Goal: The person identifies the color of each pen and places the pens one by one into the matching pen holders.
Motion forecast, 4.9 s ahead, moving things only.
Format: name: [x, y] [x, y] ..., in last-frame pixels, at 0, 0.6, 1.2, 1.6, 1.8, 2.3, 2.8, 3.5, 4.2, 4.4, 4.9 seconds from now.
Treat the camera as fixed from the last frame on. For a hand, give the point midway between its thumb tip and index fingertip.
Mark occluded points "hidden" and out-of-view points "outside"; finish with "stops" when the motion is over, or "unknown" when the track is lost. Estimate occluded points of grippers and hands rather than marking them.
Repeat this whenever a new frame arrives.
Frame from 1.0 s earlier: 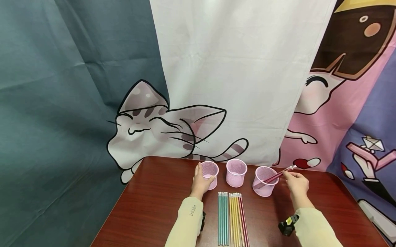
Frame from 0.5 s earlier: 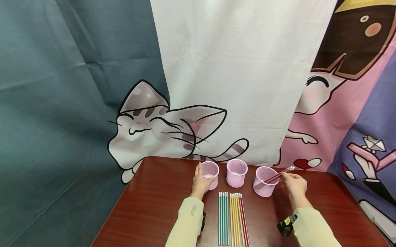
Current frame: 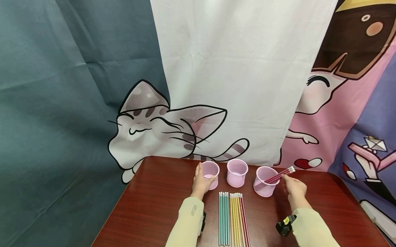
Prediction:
red pencil: [246, 220] [246, 220] [246, 220] [246, 220] [246, 220] [246, 220] [245, 220] [247, 221] [252, 222] [253, 221] [254, 219]
right hand: [284, 178] [285, 178] [261, 185] [251, 201] [250, 204] [246, 207] [246, 208] [247, 208] [248, 209] [248, 209] [249, 205]

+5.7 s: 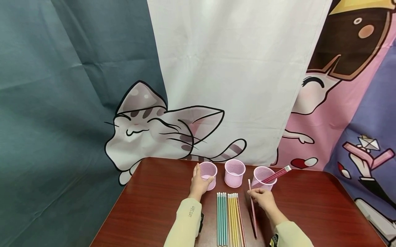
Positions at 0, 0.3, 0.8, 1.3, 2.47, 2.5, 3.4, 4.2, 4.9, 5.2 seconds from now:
red pencil: [252, 208] [254, 205] [255, 199] [257, 193] [266, 179] [267, 178] [274, 164] [279, 165] [274, 176] [271, 177]
right hand: [249, 194] [251, 191] [253, 185] [257, 179] [268, 166] [268, 166] [282, 158] [287, 158] [283, 172] [279, 177]

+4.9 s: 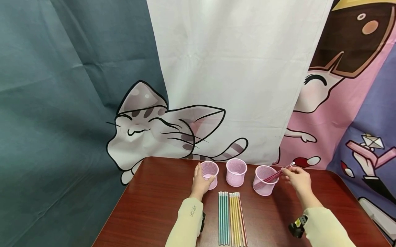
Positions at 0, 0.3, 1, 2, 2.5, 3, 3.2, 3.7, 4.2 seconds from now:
right hand: [285, 171] [281, 176] [281, 180] [247, 207] [244, 208] [244, 208] [245, 208] stops

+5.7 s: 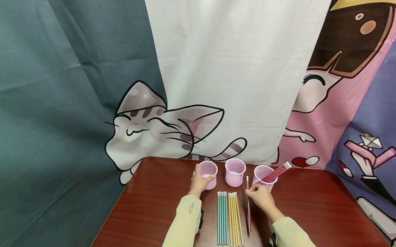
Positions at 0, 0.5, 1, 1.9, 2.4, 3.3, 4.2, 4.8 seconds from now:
red pencil: [249, 206] [252, 198] [256, 192] [262, 180] [267, 174] [280, 163] [283, 163] [280, 167]
right hand: [249, 194] [253, 187] [257, 182] [265, 171] [270, 165] [286, 156] [291, 157] [288, 163]

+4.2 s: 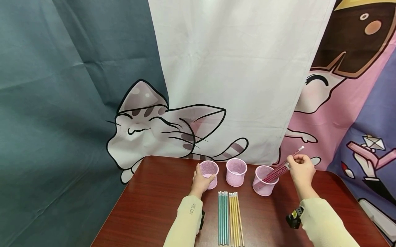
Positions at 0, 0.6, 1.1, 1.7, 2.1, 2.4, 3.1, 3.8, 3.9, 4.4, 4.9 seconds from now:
red pencil: [285, 163] [281, 168] [278, 172] [276, 176] stops
right hand: [293, 158] [290, 163] [287, 169] [284, 175] [283, 176] [281, 178] [269, 184] [240, 205] [241, 206] stops

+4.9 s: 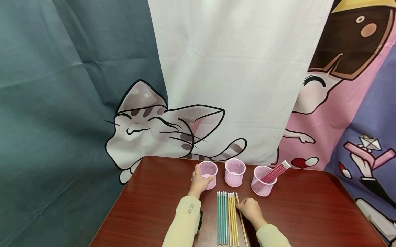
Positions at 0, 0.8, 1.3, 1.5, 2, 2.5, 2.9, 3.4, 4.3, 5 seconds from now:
yellow pencil: [242, 220] [244, 218] [244, 208] [246, 203] [248, 196] [249, 182] [249, 176] [248, 166] [248, 157] [249, 155]
right hand: [240, 209] [241, 207] [240, 197] [241, 192] [244, 184] [248, 171] [249, 166] [251, 160] [251, 151] [252, 150]

